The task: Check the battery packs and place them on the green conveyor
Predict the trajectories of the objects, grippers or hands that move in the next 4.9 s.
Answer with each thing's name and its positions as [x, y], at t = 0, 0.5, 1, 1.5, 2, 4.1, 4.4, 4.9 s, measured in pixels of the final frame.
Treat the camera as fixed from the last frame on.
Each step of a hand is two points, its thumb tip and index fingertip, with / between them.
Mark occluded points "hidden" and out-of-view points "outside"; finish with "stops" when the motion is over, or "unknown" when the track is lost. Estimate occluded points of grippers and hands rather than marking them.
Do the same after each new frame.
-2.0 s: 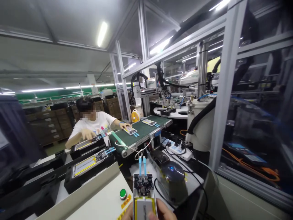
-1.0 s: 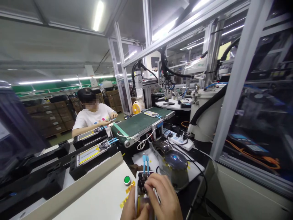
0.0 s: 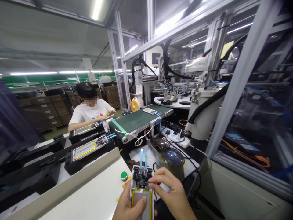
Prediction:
left hand: [148, 193]/[143, 182] [144, 187]/[139, 179] [147, 190]/[142, 181] [143, 186]/[142, 182] [144, 189]/[141, 179] stops
right hand: [151, 183]/[149, 181] [153, 177]/[151, 176] [149, 186]/[147, 186] [146, 188]/[144, 191] [145, 188]/[143, 190] [184, 161]/[185, 161] [152, 184]/[150, 185] [153, 194]/[149, 194]

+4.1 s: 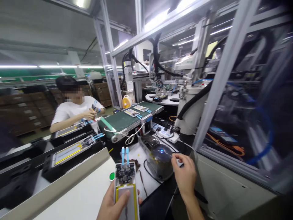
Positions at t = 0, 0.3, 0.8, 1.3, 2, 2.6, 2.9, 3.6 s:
right hand: [172, 156]/[173, 157] [139, 184]/[137, 185] [139, 194]/[135, 195] [134, 190]/[130, 191] [130, 188]/[128, 191] [131, 189]/[128, 191] [130, 188]/[128, 191] [135, 184]/[133, 181]

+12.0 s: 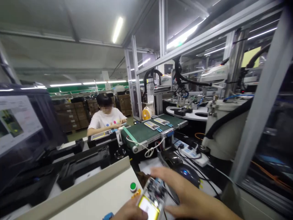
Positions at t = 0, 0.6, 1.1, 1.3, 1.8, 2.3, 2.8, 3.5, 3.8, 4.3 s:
battery pack with circuit board and blue plugs: [151, 202] [143, 198] [143, 197] [145, 200] [146, 204] [145, 210] stops
left hand: [149, 214]/[156, 202] [147, 199]/[142, 183] [146, 192]/[144, 184] [147, 195]/[145, 187] [149, 201]/[147, 187] [149, 199]/[148, 194] [150, 205]/[148, 193] [151, 205]/[149, 191] [151, 204]/[149, 191] [150, 202]/[149, 190]
right hand: [168, 204]/[154, 177] [146, 181]/[144, 182] [156, 186]/[155, 178] [155, 188]/[152, 184] [156, 197]/[151, 194] [152, 202]/[150, 204] [153, 202]/[152, 206] [153, 205]/[150, 205] [152, 204]/[150, 206] [154, 203]/[155, 196]

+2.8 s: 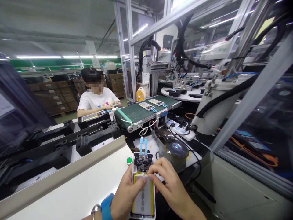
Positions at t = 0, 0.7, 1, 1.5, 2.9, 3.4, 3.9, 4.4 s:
right hand: [151, 173]/[149, 176] [151, 175]/[148, 175] [150, 175]/[148, 176] [151, 173]/[153, 169] [192, 153]/[191, 154] [148, 172]/[147, 173] [146, 172]/[145, 173] [151, 169]/[148, 157]

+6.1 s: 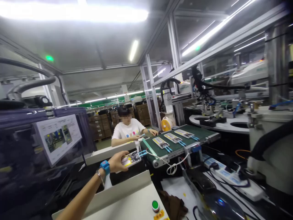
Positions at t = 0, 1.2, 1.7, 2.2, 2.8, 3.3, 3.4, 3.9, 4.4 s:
battery pack with circuit board and blue plugs: [130, 160] [125, 165] stops
battery pack with circuit board and blue plugs: [161, 142] [158, 146] outside outside outside outside outside outside outside
right hand: [144, 195]/[142, 190] [158, 144]/[160, 143] outside/[169, 217] [173, 218]/[173, 215] outside outside outside outside outside

